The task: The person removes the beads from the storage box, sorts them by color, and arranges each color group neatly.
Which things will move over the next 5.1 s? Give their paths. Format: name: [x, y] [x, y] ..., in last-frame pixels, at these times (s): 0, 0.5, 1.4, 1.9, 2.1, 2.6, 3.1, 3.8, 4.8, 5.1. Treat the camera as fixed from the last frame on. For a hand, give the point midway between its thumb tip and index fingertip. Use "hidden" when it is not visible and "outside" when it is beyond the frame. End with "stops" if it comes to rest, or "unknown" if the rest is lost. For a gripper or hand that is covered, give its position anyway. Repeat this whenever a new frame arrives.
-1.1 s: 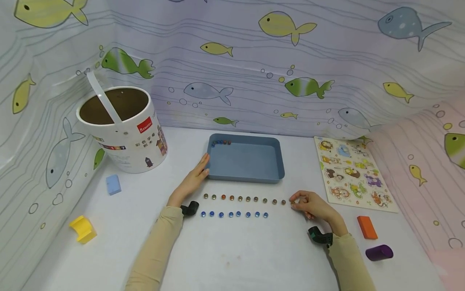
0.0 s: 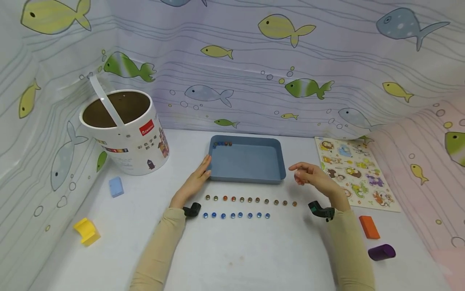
red-orange glass bead: [230, 143] [230, 143] [230, 143] [230, 143] [230, 143] [229, 144] [234, 152] [248, 147] [296, 181] [307, 197]
right hand: [289, 173] [263, 148] [234, 146] [229, 143] [225, 140] [226, 146] [230, 153] [244, 148] [292, 182] [302, 198]

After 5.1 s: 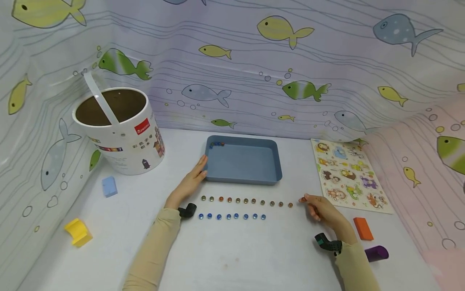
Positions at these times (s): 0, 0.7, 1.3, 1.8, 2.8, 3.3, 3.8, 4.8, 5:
amber glass bead: [222, 144] [222, 144] [222, 144] [222, 144] [223, 144] [224, 149] [238, 147] [281, 173] [294, 184]
right hand: [298, 200] [294, 206] [287, 174] [241, 150] [218, 144] [220, 150] [232, 149] [278, 173] [290, 184]

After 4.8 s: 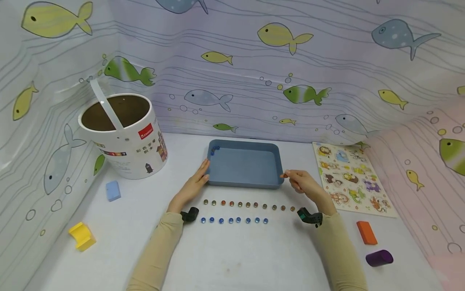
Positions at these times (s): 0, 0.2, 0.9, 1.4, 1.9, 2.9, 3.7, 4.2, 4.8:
amber glass bead: [283, 175] [295, 187] [309, 208] stops
olive-brown glass bead: [212, 152] [212, 152] [212, 152] [212, 152] [212, 152] [212, 152] [212, 152] [216, 155] [243, 161]
right hand: [280, 175] [292, 187] [305, 210] [304, 199] [270, 170] [220, 140] [208, 149] [211, 156] [239, 162]

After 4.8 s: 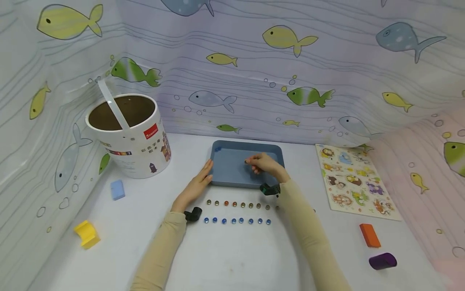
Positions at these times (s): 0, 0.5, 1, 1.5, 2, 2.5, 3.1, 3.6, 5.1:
olive-brown glass bead: [246, 162] [291, 170] [319, 196] [322, 211] stops
blue glass bead: hidden hidden [259, 148] [259, 148] [259, 148] [259, 148] [259, 148] [259, 148] [248, 156]
right hand: [242, 162] [288, 171] [315, 197] [320, 212] [317, 213] [321, 203] [271, 169] [243, 148] [244, 157]

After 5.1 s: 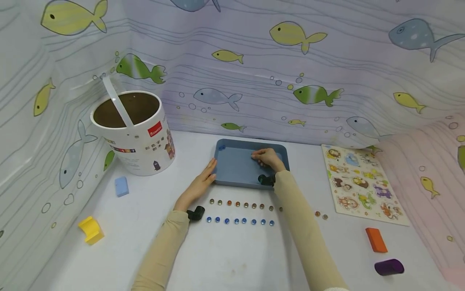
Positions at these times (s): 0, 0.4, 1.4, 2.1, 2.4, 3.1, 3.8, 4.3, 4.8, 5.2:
blue glass bead: [253, 157] [260, 153] [284, 207] [281, 222] stops
right hand: [248, 156] [255, 153] [279, 208] [275, 225] [275, 224] [272, 183] [235, 141] [221, 143] [218, 147] [219, 151]

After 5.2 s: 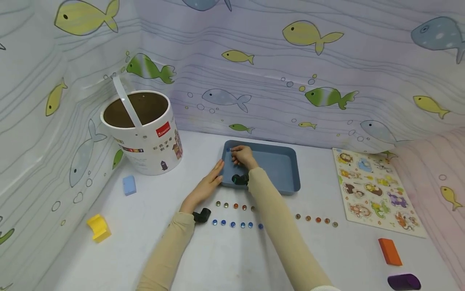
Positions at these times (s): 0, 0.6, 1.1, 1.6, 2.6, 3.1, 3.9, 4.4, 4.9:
blue glass bead: [232, 150] [244, 151] [264, 151] [284, 176] [299, 228] stops
right hand: [227, 153] [239, 151] [257, 150] [277, 175] [293, 232] [296, 225] [261, 173] [230, 151] [224, 149]

